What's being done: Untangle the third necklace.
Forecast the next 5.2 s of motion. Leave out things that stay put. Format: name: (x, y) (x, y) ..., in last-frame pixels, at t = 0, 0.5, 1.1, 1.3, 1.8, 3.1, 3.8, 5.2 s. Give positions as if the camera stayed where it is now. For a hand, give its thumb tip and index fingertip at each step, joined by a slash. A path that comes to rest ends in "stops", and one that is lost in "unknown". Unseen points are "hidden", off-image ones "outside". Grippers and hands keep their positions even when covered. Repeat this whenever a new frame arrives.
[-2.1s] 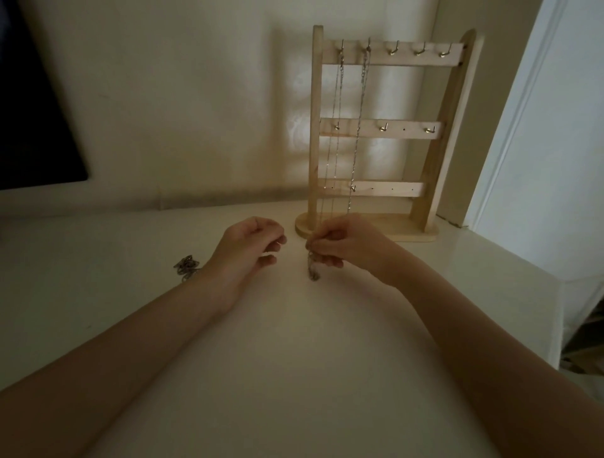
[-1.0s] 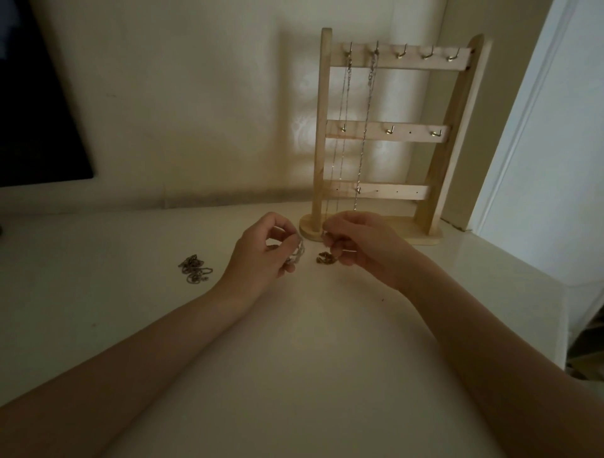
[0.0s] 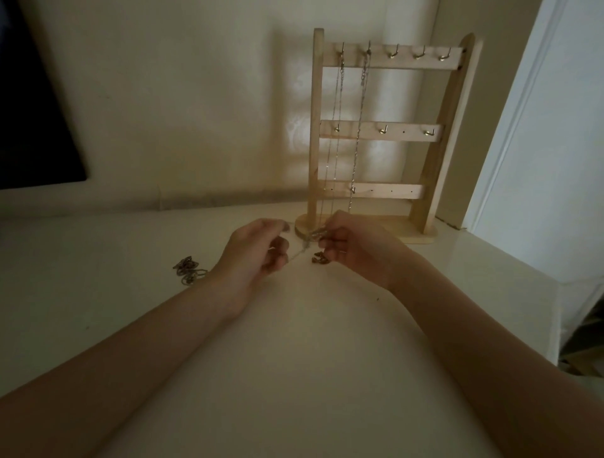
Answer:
thin silver chain necklace: (306, 246) (310, 256) (294, 253) (299, 263) (305, 267) (308, 247) (302, 245) (294, 237)
left hand: (284, 224)/(291, 230) (312, 247)/(314, 244) (299, 237)/(303, 246) (299, 237)/(307, 246) (307, 263)/(308, 269) (282, 247)/(288, 246) (293, 236)/(308, 243) (280, 236)/(280, 238)
right hand: (320, 228)/(318, 230) (305, 231)/(306, 232) (311, 228)/(307, 226) (299, 249)/(301, 248) (309, 257)/(312, 258) (335, 207)/(351, 210) (330, 213)/(323, 192) (340, 203)/(356, 203)

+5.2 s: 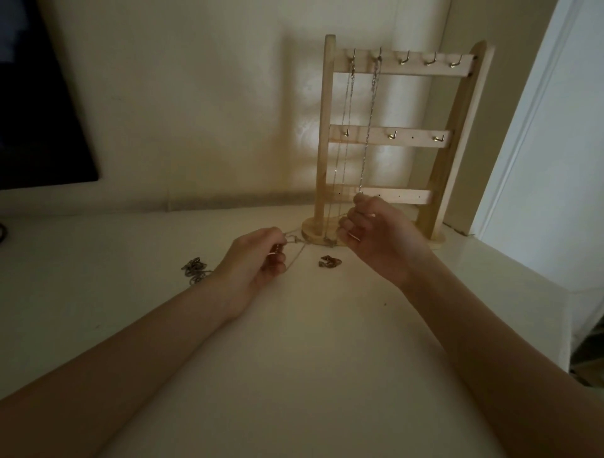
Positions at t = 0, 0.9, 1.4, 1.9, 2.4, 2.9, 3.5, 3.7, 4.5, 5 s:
thin silver chain necklace: (302, 241) (306, 249) (296, 265) (301, 264) (307, 266) (312, 268) (314, 270) (319, 276) (317, 289) (314, 277)
left hand: (288, 239)/(289, 241) (297, 247)/(291, 260) (300, 241)/(299, 245) (307, 242)/(306, 244) (314, 248)/(305, 238) (317, 243)/(307, 234) (316, 255)/(310, 238) (320, 262)/(311, 245) (321, 276)/(318, 235) (314, 264)/(309, 255)
right hand: (349, 208)/(365, 208) (357, 194)/(354, 185) (310, 242)/(308, 248) (304, 258)/(304, 256) (312, 253)/(317, 254) (314, 255)/(317, 259) (317, 264)/(326, 250) (321, 271)/(329, 250) (306, 278)/(310, 253) (309, 250)/(303, 241)

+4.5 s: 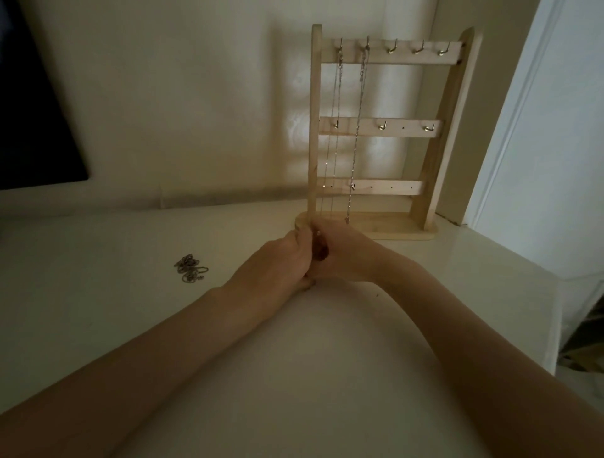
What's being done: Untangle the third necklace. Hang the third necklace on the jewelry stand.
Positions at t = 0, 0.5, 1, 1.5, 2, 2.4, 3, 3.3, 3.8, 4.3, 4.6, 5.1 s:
thin silver chain necklace: (311, 282) (307, 270) (294, 260) (308, 252) (293, 244) (297, 240) (305, 233) (299, 249) (318, 240) (341, 228) (357, 242) (379, 212)
left hand: (314, 268)/(310, 228) (307, 257)/(301, 249) (292, 243)/(296, 251) (306, 230)/(304, 232) (288, 225)/(290, 228) (288, 239)/(290, 246) (282, 234)/(277, 237) (288, 236)/(279, 241) (296, 244)/(297, 244) (298, 241)/(303, 255) (282, 227)/(294, 223) (352, 149)/(363, 158)
right hand: (299, 271)/(302, 246) (301, 243)/(296, 234) (298, 240)/(303, 247) (314, 223)/(323, 227) (311, 239)/(326, 251) (333, 207)/(346, 215) (328, 208)/(323, 208) (320, 223)/(295, 217) (333, 207)/(311, 179) (378, 200)/(385, 199) (359, 191)/(356, 193) (362, 127)/(357, 136)

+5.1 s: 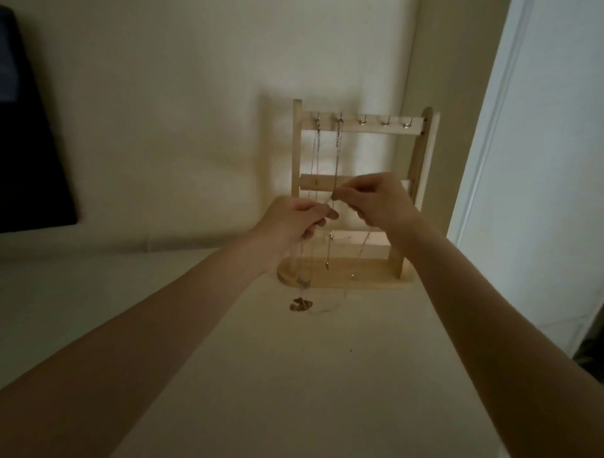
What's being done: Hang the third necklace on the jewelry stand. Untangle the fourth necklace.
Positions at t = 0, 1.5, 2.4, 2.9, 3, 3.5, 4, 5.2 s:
thin silver chain necklace: (356, 263) (363, 157) (360, 175) (360, 181) stops
left hand: (326, 208)/(337, 217) (345, 177)/(356, 184) (353, 206)/(358, 211) (333, 235)/(335, 236) (321, 267)/(324, 265) (295, 302)/(295, 292) (273, 274)/(273, 266) (292, 278)/(293, 281)
right hand: (336, 190)/(332, 197) (368, 102)/(363, 108) (373, 196)/(370, 198) (367, 200)/(365, 197) (335, 224)/(332, 223) (297, 296)/(291, 294) (308, 301)/(303, 302) (300, 282)/(294, 274)

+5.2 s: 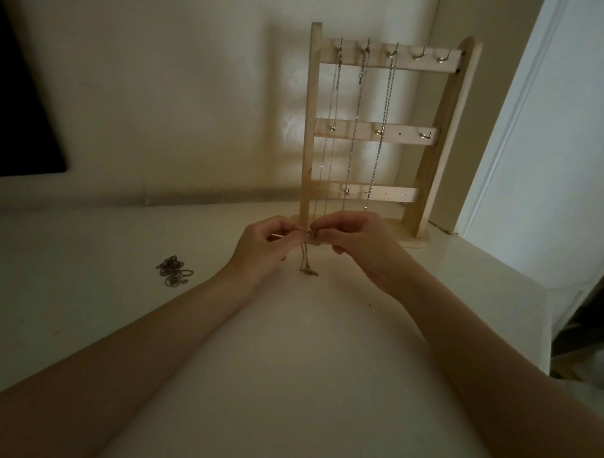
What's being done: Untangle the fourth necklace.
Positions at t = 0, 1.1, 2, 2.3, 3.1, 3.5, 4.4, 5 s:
gold chain necklace: (307, 255) (310, 259) (313, 255) (304, 252) (321, 256) stops
left hand: (306, 232)/(308, 234) (310, 238)/(314, 240) (321, 239)/(319, 240) (296, 227)/(301, 224) (307, 230)/(321, 231) (311, 239)/(317, 232) (310, 240)/(309, 243) (300, 233)/(297, 237)
right hand: (315, 236)/(309, 227) (312, 240)/(313, 231) (325, 232)/(328, 235) (312, 248)/(316, 251) (314, 236)/(310, 237) (317, 242)/(314, 235) (314, 244)/(320, 230) (326, 232)/(318, 232)

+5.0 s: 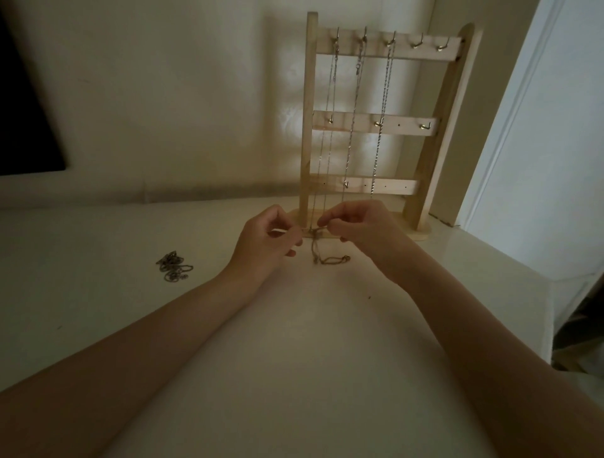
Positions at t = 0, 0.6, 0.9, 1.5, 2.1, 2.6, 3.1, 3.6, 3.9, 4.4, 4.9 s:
gold chain necklace: (318, 252) (313, 257) (317, 254) (317, 261) (313, 257) (316, 259) (318, 257) (318, 265) (315, 259) stops
left hand: (299, 226)/(296, 230) (296, 228)/(296, 232) (314, 232)/(307, 218) (316, 254)/(313, 240) (310, 246)/(318, 242) (317, 250)/(319, 244) (314, 238)/(316, 245) (316, 251)/(314, 254) (308, 237)/(312, 248) (309, 235)/(313, 241) (312, 244)/(305, 237)
right hand: (325, 225)/(317, 225) (301, 235)/(308, 245) (313, 237)/(317, 240) (314, 248)/(318, 252) (312, 234)/(316, 245) (311, 245)/(312, 247) (316, 244)/(316, 248) (316, 249)/(316, 248) (312, 240)/(320, 229) (315, 247)/(318, 228) (310, 245)/(313, 249)

